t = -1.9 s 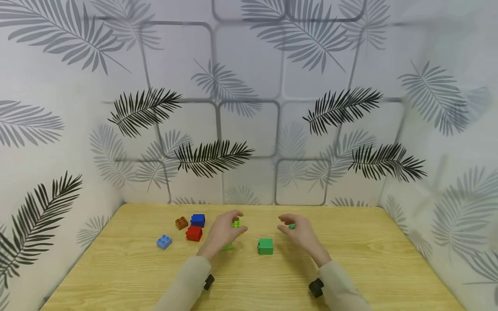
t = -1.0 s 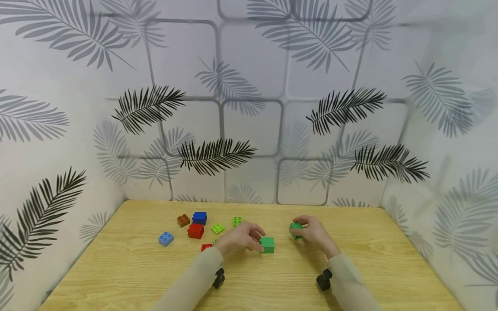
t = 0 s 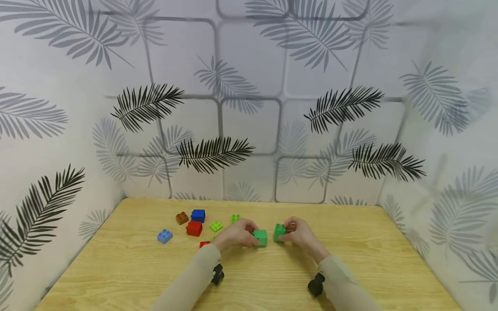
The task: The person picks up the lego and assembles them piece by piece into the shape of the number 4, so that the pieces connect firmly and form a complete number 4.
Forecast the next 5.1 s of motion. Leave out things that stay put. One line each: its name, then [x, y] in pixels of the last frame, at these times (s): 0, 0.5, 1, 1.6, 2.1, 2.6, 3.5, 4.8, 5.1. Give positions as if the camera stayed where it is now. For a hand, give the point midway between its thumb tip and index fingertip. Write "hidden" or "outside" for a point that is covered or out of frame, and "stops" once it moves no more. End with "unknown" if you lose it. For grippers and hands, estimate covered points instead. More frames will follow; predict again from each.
green lego brick: [261, 238] [257, 228] [256, 224] [259, 226] [261, 227] [263, 228] stops
green lego brick: [279, 232] [271, 236] [266, 237] [264, 238] [263, 239] stops
left hand: [260, 231] [257, 222] [259, 219] [262, 219] [264, 221] [265, 222] [264, 224] [235, 224] [234, 229]
right hand: [281, 227] [270, 230] [265, 230] [264, 229] [263, 230] [262, 231] [263, 225] [262, 220] [262, 220]

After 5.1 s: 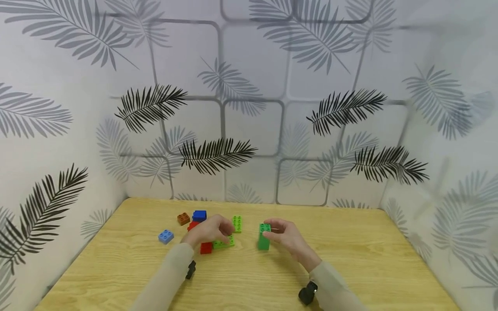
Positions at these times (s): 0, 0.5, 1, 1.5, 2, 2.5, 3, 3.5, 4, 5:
long lime green lego plate: [223, 243] [225, 244] [232, 238] [241, 223] [248, 221] [256, 223] [260, 225] stops
left hand: [236, 231] [235, 237] [243, 230] [250, 217] [257, 215] [264, 217] [267, 219] [268, 220] [269, 219] [250, 209]

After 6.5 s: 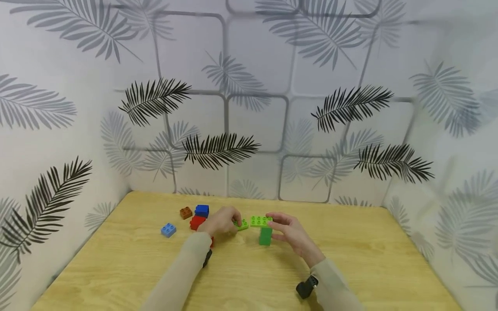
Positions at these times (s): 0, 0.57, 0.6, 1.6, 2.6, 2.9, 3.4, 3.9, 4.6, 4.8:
long lime green lego plate: [241, 225] [239, 214] [240, 213] [244, 213] [252, 217] stops
left hand: [240, 223] [245, 208] [245, 207] [252, 208] [262, 212] [262, 211] [263, 212] [262, 213] [252, 210] [248, 210]

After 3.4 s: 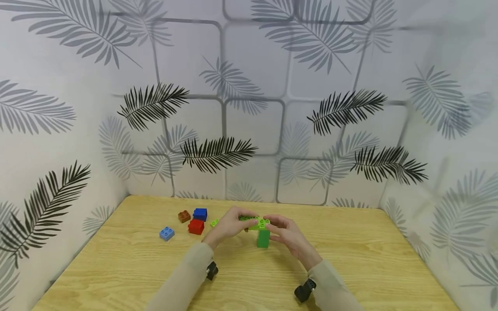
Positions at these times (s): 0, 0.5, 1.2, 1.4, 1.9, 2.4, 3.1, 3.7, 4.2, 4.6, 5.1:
small red lego piece: [208, 245] [208, 245] [208, 245] [208, 245] [208, 245] [208, 245] [208, 245] [209, 241] [216, 233] [222, 227] [234, 228]
left hand: [261, 215] [260, 215] [250, 213] [245, 212] [234, 212] [223, 226] [216, 241] [216, 238] [223, 227] [230, 222] [240, 220]

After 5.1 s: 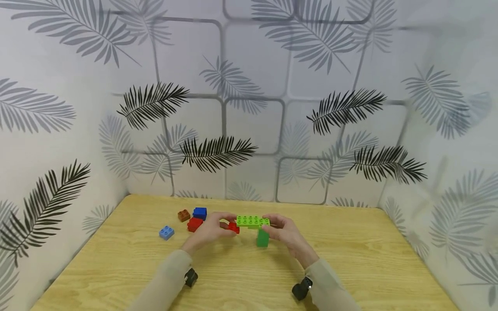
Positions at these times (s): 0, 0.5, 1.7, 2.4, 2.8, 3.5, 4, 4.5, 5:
small square lime green lego plate: [218, 224] [218, 224] [218, 224] [218, 224] [218, 224] [220, 226] [221, 227] [225, 214] [236, 207]
left hand: [240, 219] [247, 218] [247, 213] [231, 208] [224, 211] [225, 219] [228, 220] [231, 209] [241, 202]

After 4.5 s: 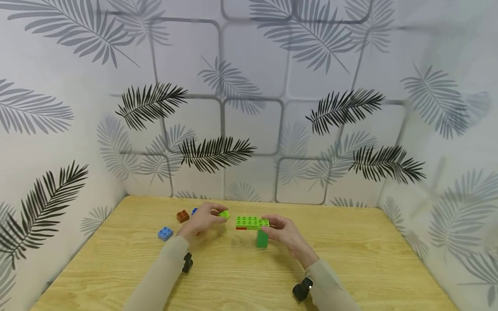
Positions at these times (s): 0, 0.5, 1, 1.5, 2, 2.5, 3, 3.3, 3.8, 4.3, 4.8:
small square lime green lego plate: [224, 214] [234, 207] [246, 209] [258, 215] [262, 216] [264, 220] stops
left hand: [230, 209] [240, 202] [250, 204] [260, 210] [264, 211] [266, 215] [266, 216] [267, 216] [266, 216] [261, 214] [250, 215]

